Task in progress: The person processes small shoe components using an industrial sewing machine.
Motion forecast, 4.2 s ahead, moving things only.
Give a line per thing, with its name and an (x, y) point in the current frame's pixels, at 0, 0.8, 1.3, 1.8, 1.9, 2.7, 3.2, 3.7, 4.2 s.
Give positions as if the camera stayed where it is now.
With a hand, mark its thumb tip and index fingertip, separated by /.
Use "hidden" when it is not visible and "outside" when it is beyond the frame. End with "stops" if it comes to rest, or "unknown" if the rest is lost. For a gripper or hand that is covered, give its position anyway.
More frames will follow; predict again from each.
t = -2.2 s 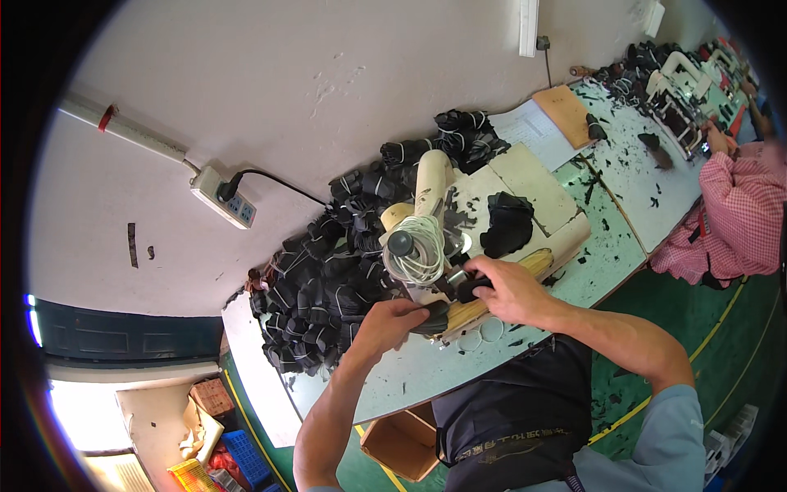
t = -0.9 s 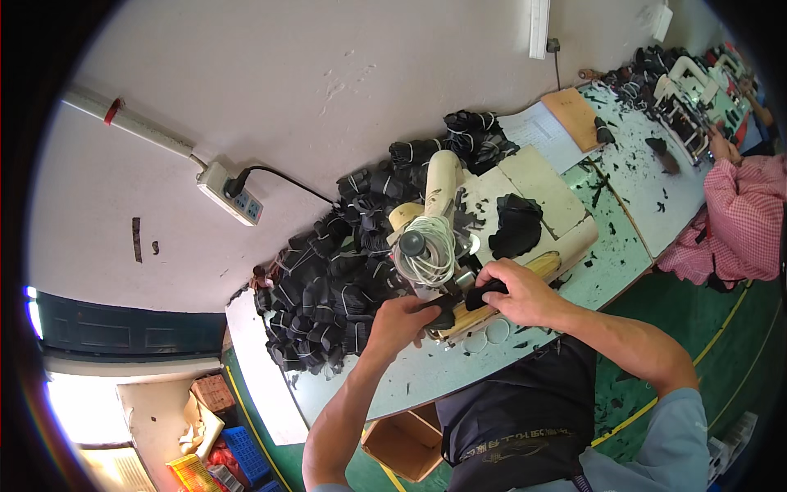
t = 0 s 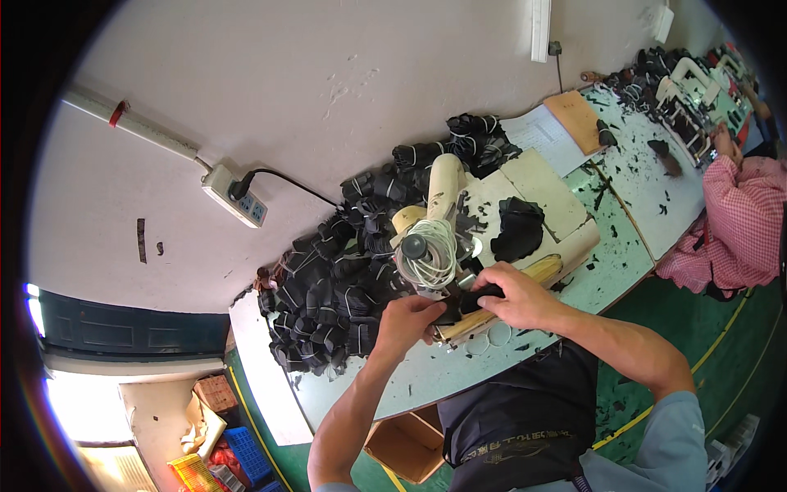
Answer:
small stack of black shoe pieces: (467, 301) (474, 295) (487, 306) (474, 329) (464, 333) (444, 324) (443, 323) (446, 322) (450, 318)
left hand: (438, 312)/(436, 310) (443, 305)/(441, 300) (461, 332)/(458, 324) (470, 350)/(461, 326) (463, 357)/(452, 331) (439, 319)/(440, 325) (439, 315)/(441, 318) (442, 314)/(443, 314) (444, 313)/(442, 310)
right hand: (482, 301)/(481, 285) (483, 299)/(481, 283) (498, 320)/(485, 292) (476, 343)/(471, 317) (464, 344)/(455, 324) (488, 299)/(488, 287) stops

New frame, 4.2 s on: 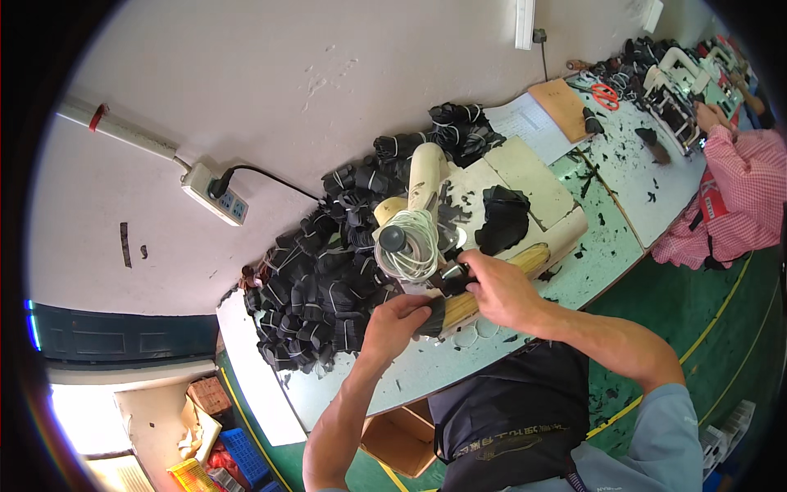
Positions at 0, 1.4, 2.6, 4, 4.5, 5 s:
small stack of black shoe pieces: (434, 312) (459, 291) (459, 298) (466, 292) (466, 295) (491, 242)
left hand: (427, 307)/(426, 304) (426, 306)/(423, 301) (427, 299)/(422, 292) (425, 300)/(420, 293) (423, 299)/(415, 285) (420, 325)/(414, 311)
right hand: (474, 287)/(469, 278) (477, 285)/(470, 273) (477, 294)/(467, 281) (479, 292)/(467, 275) (477, 294)/(464, 280) (507, 259)/(495, 232)

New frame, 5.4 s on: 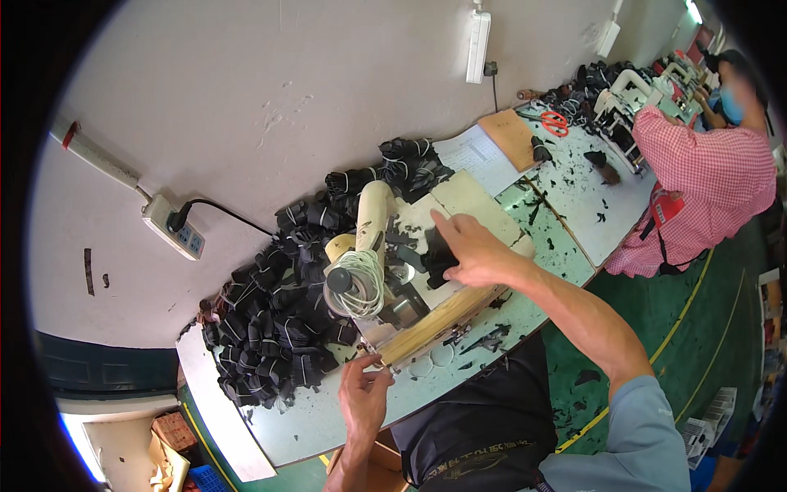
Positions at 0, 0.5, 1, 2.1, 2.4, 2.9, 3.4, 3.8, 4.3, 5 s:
thick stack of black shoe pieces: (439, 255) (444, 344) (412, 379) (390, 415) (397, 423) (402, 432) (451, 445) (374, 419) (422, 409) (438, 169)
white rubber band: hidden hidden (455, 344) (442, 355) (424, 413) (440, 421) (438, 417) (415, 442) (427, 427) hidden
left hand: (384, 371)/(378, 360) (458, 362)/(457, 341) (431, 382)/(429, 357) (407, 426)/(400, 401) (421, 433)/(418, 413) (417, 441)/(400, 395) (428, 466)/(432, 429) (385, 447)/(389, 412) (434, 423)/(416, 402) (406, 402)/(389, 372)
right hand: (448, 274)/(442, 214) (447, 361)/(444, 296) (424, 304)/(423, 277) (449, 365)/(449, 361) (428, 398)/(430, 391) (469, 372)/(431, 384) (440, 410)/(451, 417) (455, 445)/(466, 444) (431, 456)/(407, 427) (439, 163)/(447, 156)

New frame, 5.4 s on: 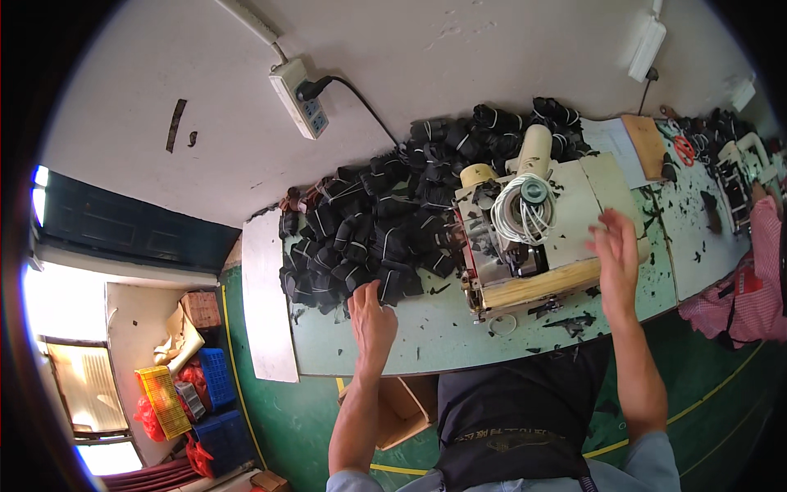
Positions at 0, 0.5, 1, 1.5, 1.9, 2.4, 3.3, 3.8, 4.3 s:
bundle of black shoe pieces: (360, 295) (340, 282) (374, 308) (471, 372) (475, 363) (482, 366) (464, 343) (440, 359) (411, 344)
white rubber band: hidden hidden hidden hidden (476, 375) (489, 370) (486, 330) (492, 325) (492, 325)
left hand: (380, 309)/(375, 282) (352, 278)/(334, 278) (367, 311)/(373, 305) (471, 372)/(472, 349) (479, 369)/(490, 361) (479, 387)/(482, 346) (467, 359)/(452, 324) (457, 371)/(443, 338) (430, 348)/(431, 340)
right hand: (599, 232)/(603, 212) (549, 348)/(558, 329) (503, 363)/(504, 347) (486, 385)/(477, 363) (488, 377)/(492, 368) (506, 357)/(513, 370) (478, 340)/(484, 324) (434, 356)/(433, 343) (430, 340)/(441, 327)

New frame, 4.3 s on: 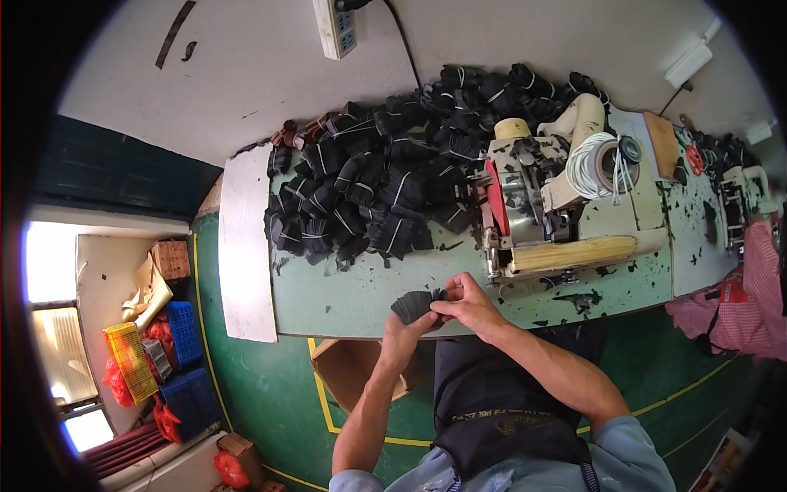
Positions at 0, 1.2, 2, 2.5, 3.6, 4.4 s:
bundle of black shoe pieces: (416, 305) (415, 307) (401, 311) (357, 325) (407, 327) (397, 315)
left hand: (434, 312)/(434, 303) (428, 315)/(425, 309) (406, 314)/(410, 304) (375, 324)/(374, 320) (422, 332)/(421, 324) (406, 318)/(412, 310)
right hand: (434, 303)/(445, 289) (434, 308)/(440, 296) (414, 308)/(408, 293) (394, 298)/(399, 286) (421, 323)/(426, 316) (446, 277)/(446, 259)

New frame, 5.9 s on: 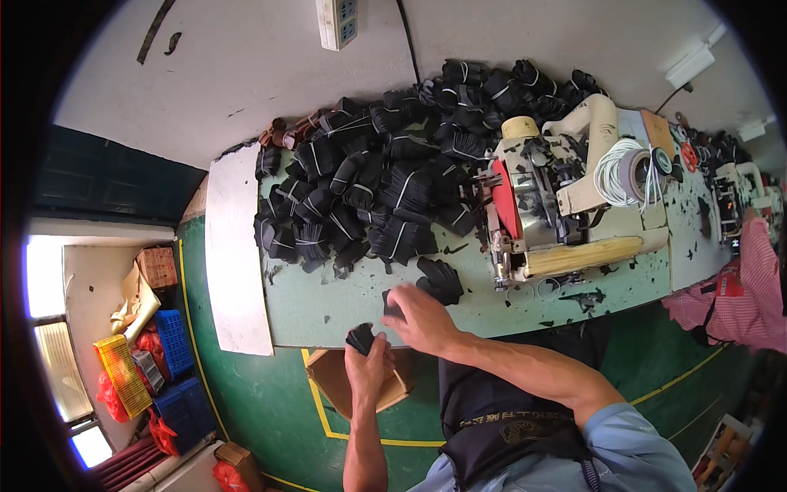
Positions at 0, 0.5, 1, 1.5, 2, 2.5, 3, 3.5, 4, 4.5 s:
bundle of black shoe pieces: (362, 338) (412, 318) (430, 316) (435, 320) (437, 320) (439, 321) (449, 317) (456, 313) (473, 329) (516, 318)
left hand: (379, 336)/(372, 330) (432, 341)/(410, 295) (436, 335)/(427, 322) (437, 338)/(424, 327) (440, 338)/(428, 325) (442, 340)/(431, 332) (441, 329)/(433, 325) (428, 326)/(426, 330) (455, 333)/(445, 316) (503, 325)/(501, 302)
right hand: (389, 318)/(394, 299) (410, 327)/(422, 310) (433, 325)/(442, 313) (440, 327)/(446, 318) (442, 328)/(449, 318) (441, 327)/(449, 317) (446, 326)/(437, 310) (472, 308)/(464, 297) (484, 333)/(479, 317) (518, 327)/(517, 307)

